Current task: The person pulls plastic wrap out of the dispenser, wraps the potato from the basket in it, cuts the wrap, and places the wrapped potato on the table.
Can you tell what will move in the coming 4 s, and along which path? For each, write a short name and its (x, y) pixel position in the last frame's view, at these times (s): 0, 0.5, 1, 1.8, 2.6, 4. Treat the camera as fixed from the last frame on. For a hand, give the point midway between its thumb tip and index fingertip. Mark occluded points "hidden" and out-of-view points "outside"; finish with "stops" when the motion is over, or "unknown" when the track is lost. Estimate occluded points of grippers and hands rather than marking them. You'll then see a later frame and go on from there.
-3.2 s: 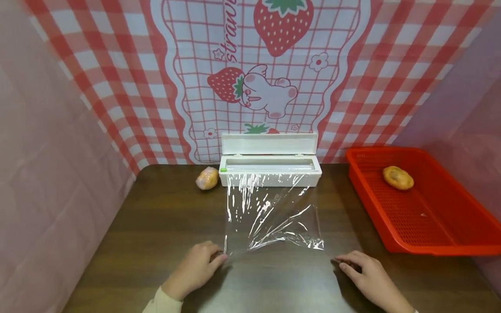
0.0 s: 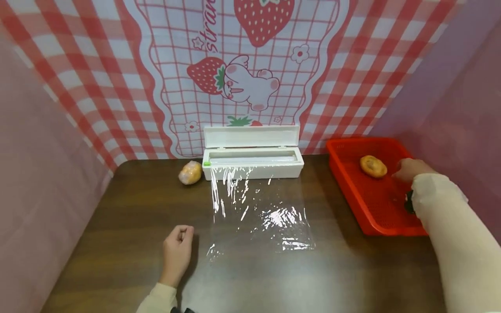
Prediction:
yellow potato: (373, 166) (373, 164) (373, 161) (277, 210) (258, 229) (256, 227)
clear plastic wrap sheet: (260, 213) (260, 213) (260, 213) (260, 213) (264, 205) (270, 202)
left hand: (200, 228) (197, 227) (199, 226) (245, 252) (251, 250) (247, 237)

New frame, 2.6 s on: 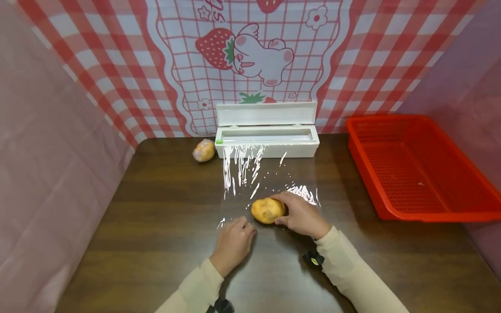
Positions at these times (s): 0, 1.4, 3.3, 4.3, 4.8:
yellow potato: (268, 210) (266, 208) (269, 192) (270, 186) (269, 182)
clear plastic wrap sheet: (268, 187) (274, 184) (267, 180) (270, 178) (264, 174)
left hand: (260, 230) (256, 218) unknown
right hand: (277, 208) (268, 213) (274, 189) (297, 179) unknown

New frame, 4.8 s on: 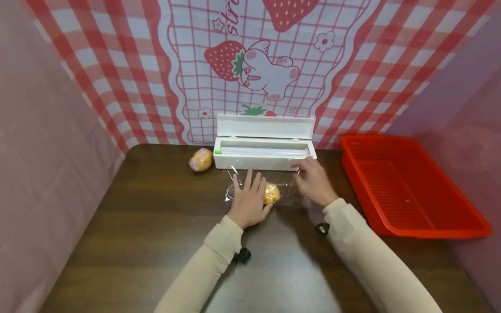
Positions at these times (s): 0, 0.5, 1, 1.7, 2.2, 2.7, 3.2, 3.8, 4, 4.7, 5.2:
yellow potato: (269, 193) (267, 193) (269, 186) (271, 179) (270, 174) (269, 172) (271, 172) (274, 171) (273, 170) (268, 168) (264, 168)
clear plastic wrap sheet: (271, 185) (268, 180) (268, 174) (271, 175) (270, 173) (268, 169) (270, 170) (273, 169) (272, 168) (268, 167) (257, 168)
left hand: (273, 190) (271, 189) (271, 188) (269, 181) (269, 174) (271, 168) (272, 173) (273, 163) (272, 165) (270, 166) (225, 153)

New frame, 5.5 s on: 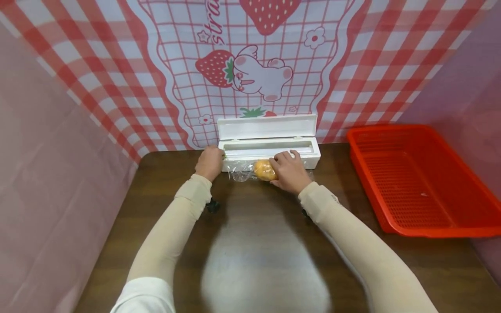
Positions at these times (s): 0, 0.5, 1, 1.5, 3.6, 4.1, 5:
yellow potato: (266, 170) (267, 170) (267, 171) (266, 172) (265, 172) (270, 186) (268, 209)
clear plastic wrap sheet: (260, 170) (261, 171) (262, 173) (262, 173) (265, 173) (270, 186) (268, 209)
green slide cutter: (226, 156) (235, 157) (226, 157) (224, 158) (316, 152) stops
left hand: (229, 159) (239, 156) (228, 158) (236, 160) (269, 179) (272, 186) (271, 203)
right hand: (275, 171) (276, 172) (276, 172) (278, 175) (272, 173) (273, 183) (276, 208)

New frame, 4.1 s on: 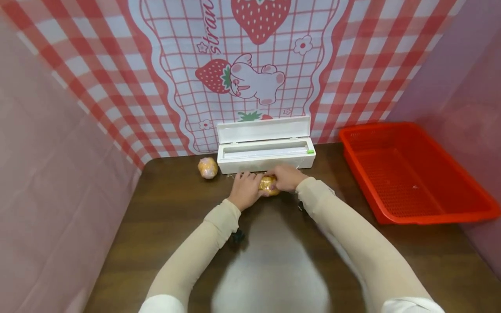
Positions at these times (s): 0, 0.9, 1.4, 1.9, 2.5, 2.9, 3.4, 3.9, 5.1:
yellow potato: (268, 185) (267, 206) (271, 208) (271, 208) (273, 202) (266, 186) (275, 198) (276, 212) (270, 216)
clear plastic wrap sheet: (268, 185) (267, 206) (271, 208) (271, 208) (272, 201) (267, 188) (275, 200) (275, 214) (270, 231)
left hand: (270, 185) (269, 200) (269, 209) (268, 205) (272, 202) (276, 192) (289, 197) (288, 214) (284, 215)
right hand: (271, 182) (275, 206) stops

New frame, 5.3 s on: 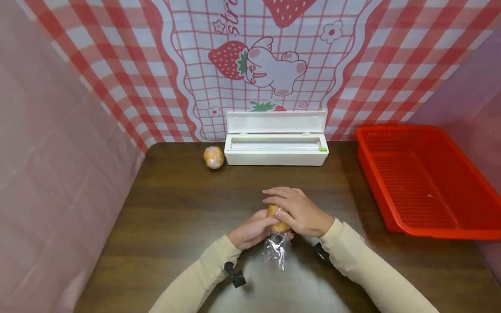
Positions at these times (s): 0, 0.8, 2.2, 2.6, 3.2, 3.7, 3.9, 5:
yellow potato: (278, 219) (277, 214) (280, 223) (277, 232) (276, 237) stops
clear plastic wrap sheet: (277, 235) (275, 230) (280, 244) (279, 248) (276, 240) stops
left hand: (293, 217) (285, 208) (300, 215) unknown
right hand: (273, 205) (277, 213) (270, 233) (266, 243) (272, 224) (273, 218) (270, 223) (277, 211)

